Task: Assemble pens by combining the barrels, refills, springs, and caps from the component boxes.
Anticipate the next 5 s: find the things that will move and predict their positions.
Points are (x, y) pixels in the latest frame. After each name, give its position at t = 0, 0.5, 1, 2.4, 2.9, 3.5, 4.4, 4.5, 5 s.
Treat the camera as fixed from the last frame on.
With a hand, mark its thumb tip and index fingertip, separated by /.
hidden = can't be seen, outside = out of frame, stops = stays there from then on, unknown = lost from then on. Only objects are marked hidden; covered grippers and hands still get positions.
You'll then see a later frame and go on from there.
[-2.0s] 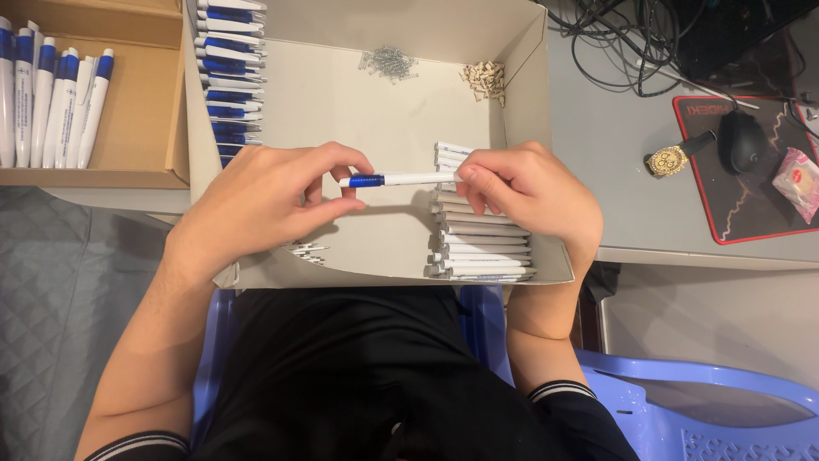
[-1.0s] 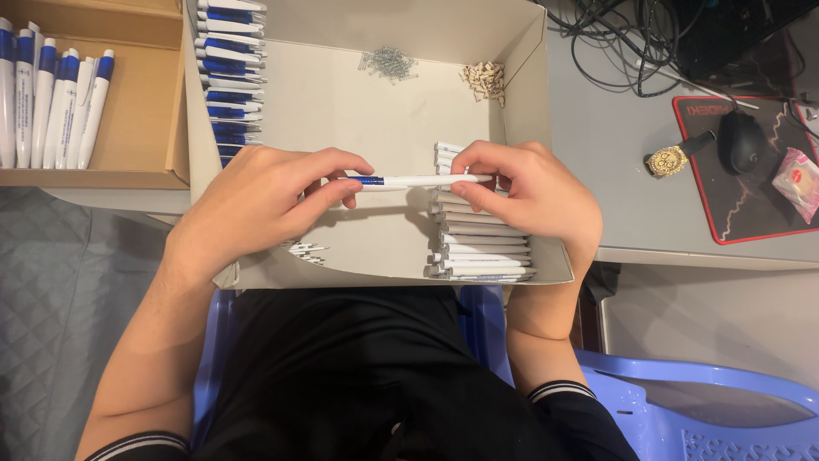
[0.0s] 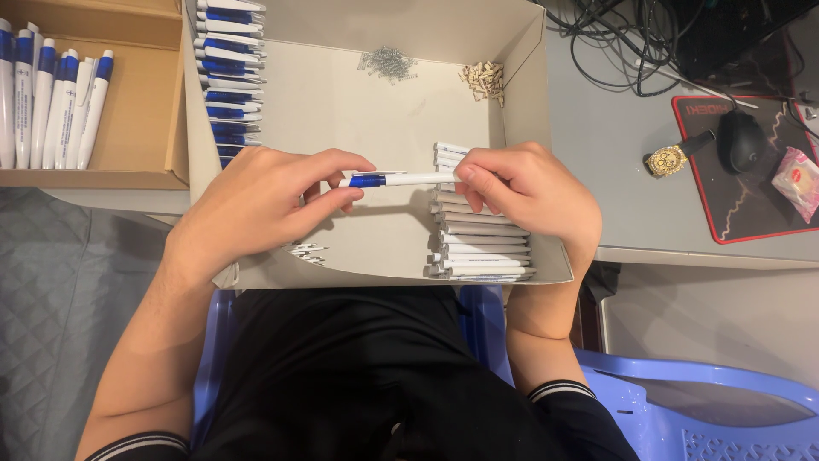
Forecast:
white pen barrel: (435, 178) (435, 179) (435, 186) (437, 179) (438, 164) (444, 160) (442, 178) stops
blue pen cap with white clip: (366, 181) (364, 182) (366, 188) (362, 176) (341, 144) (290, 90) (451, 22) (479, 21) (509, 49)
thin white ink refill: hidden hidden hidden hidden (379, 154) (368, 136) (377, 165) stops
left hand: (353, 194)/(367, 175) (351, 185)/(355, 197) (344, 187)/(342, 217) (339, 169)/(343, 191) (321, 144)/(350, 134) (259, 93)/(290, 85) (414, 26)/(413, 39) (437, 30)/(434, 43) (488, 45)/(483, 53)
right hand: (465, 168)/(473, 203) (456, 181)/(459, 184) (457, 192)/(459, 181) (456, 185)/(461, 181) (468, 169)/(467, 186) (471, 165)/(470, 187) (476, 174)/(469, 198) stops

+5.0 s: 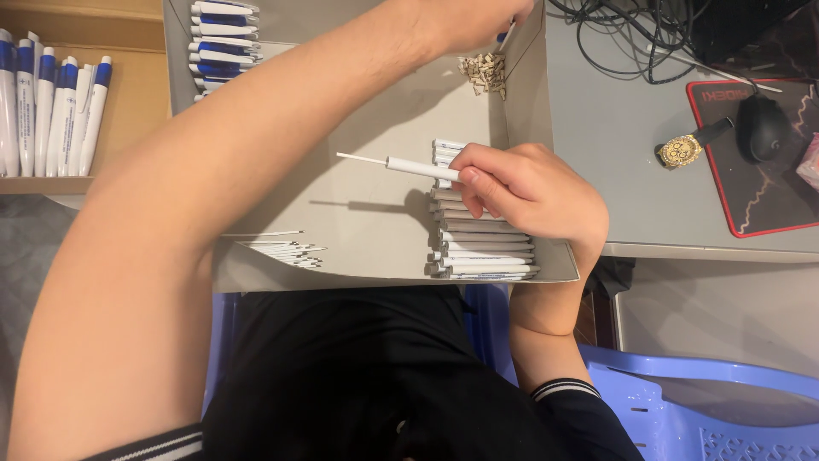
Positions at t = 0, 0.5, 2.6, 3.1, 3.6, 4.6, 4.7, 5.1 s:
white pen barrel: (436, 172) (435, 172) (436, 172) (438, 172) (437, 172) (443, 188) (445, 192) (454, 198)
thin white ink refill: (370, 160) (369, 161) (372, 162) (373, 163) (371, 162) (386, 179) (388, 181) (394, 188)
right hand: (473, 165)/(462, 191) (472, 166)/(461, 193) (466, 173)/(470, 198) (467, 173)/(470, 196) (467, 172)/(471, 198) (460, 186)/(450, 196) (456, 193)/(447, 195) (438, 213)/(428, 179)

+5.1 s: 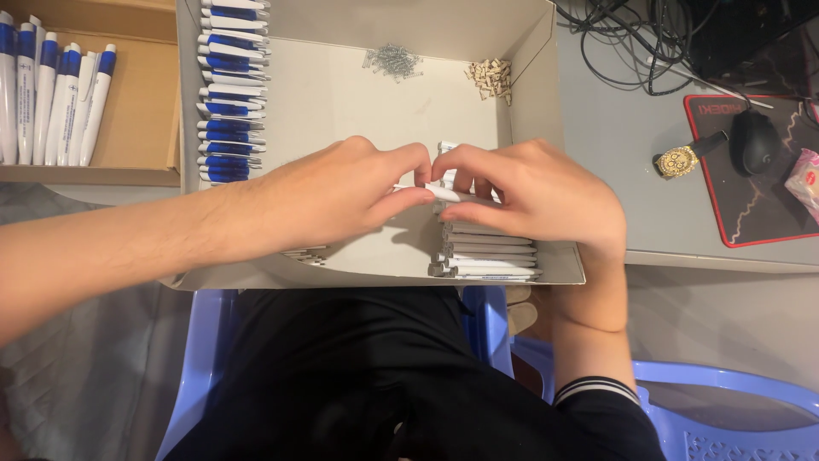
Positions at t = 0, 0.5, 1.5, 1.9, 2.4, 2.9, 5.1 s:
white pen barrel: (463, 199) (477, 195) (485, 160) (481, 171) (481, 170) (477, 170) hidden
thin white ink refill: (404, 187) (400, 181) (321, 196) (272, 232) hidden hidden hidden
small metal spring: hidden (431, 187) (430, 176) (430, 172) (431, 170) (428, 172) hidden
left hand: (413, 195)/(410, 198) (401, 187)/(401, 197) (311, 191)/(319, 205) (238, 210)/(250, 227) (222, 213)/(245, 234) (304, 193)/(293, 205) unknown
right hand: (447, 213)/(438, 179) (461, 197)/(433, 181) (461, 156)/(454, 164) (452, 168)/(447, 176) (453, 168)/(450, 176) (449, 170)/(446, 175) (475, 236)/(451, 222)

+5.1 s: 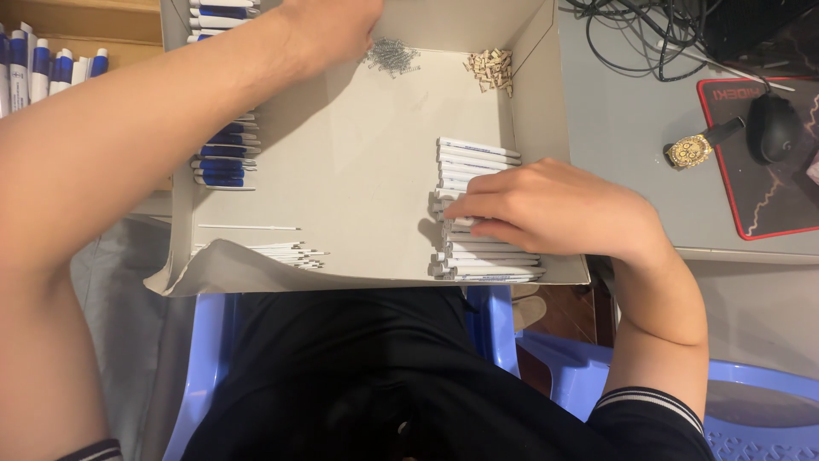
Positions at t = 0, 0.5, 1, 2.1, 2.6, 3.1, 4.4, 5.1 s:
complete white and blue pen: (99, 67) (99, 67) (99, 67) (96, 107) hidden hidden (302, 88) (394, 145)
right hand: (474, 228)/(450, 214) (478, 247)/(473, 238) (479, 259)/(476, 250) outside/(544, 438) outside/(606, 432) (448, 118)/(439, 123) (384, 110)/(384, 98) (467, 152)/(460, 157)

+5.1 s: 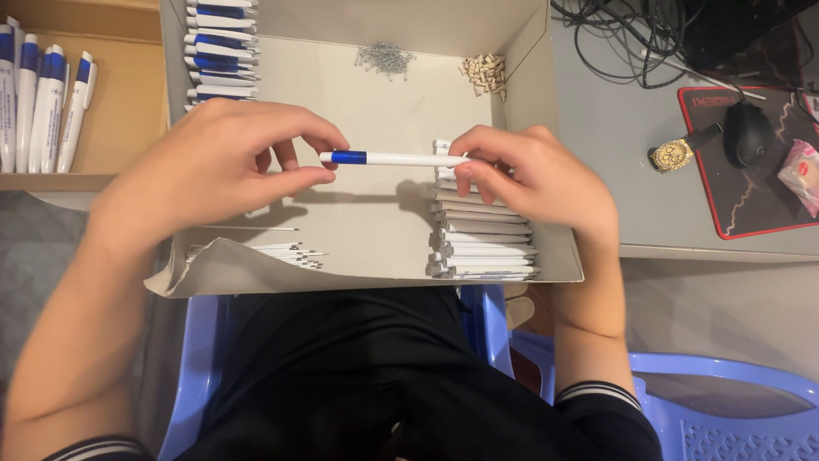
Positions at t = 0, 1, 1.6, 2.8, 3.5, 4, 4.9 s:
left hand: (324, 176)/(339, 157) (345, 171)/(353, 161) (339, 166)/(358, 171) (337, 164)/(356, 152) (337, 158)/(354, 160) (335, 154)/(333, 183) (335, 171)/(348, 151)

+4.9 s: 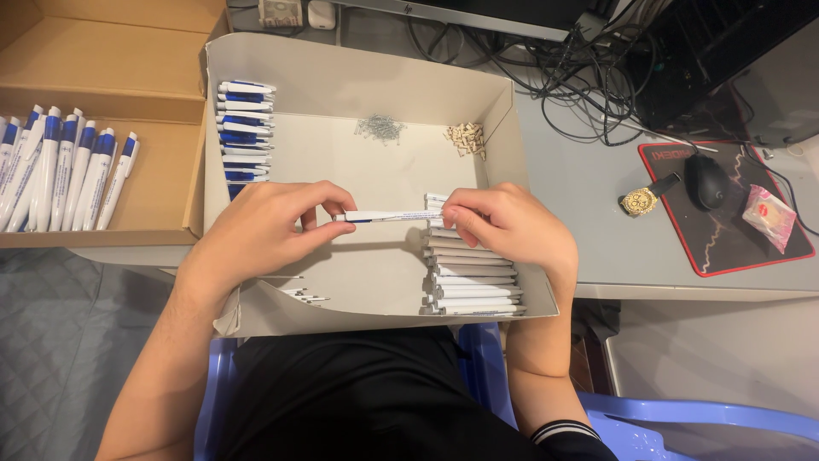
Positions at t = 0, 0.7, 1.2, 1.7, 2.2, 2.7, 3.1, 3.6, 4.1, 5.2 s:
left hand: (339, 229)/(351, 212) (341, 220)/(350, 223) (342, 214)/(339, 241) (346, 235)/(346, 225) (340, 231)/(347, 215) (344, 231)/(349, 223) (345, 224)/(347, 231) (348, 221)/(341, 247) (341, 232)/(355, 208) (343, 221)/(354, 230)

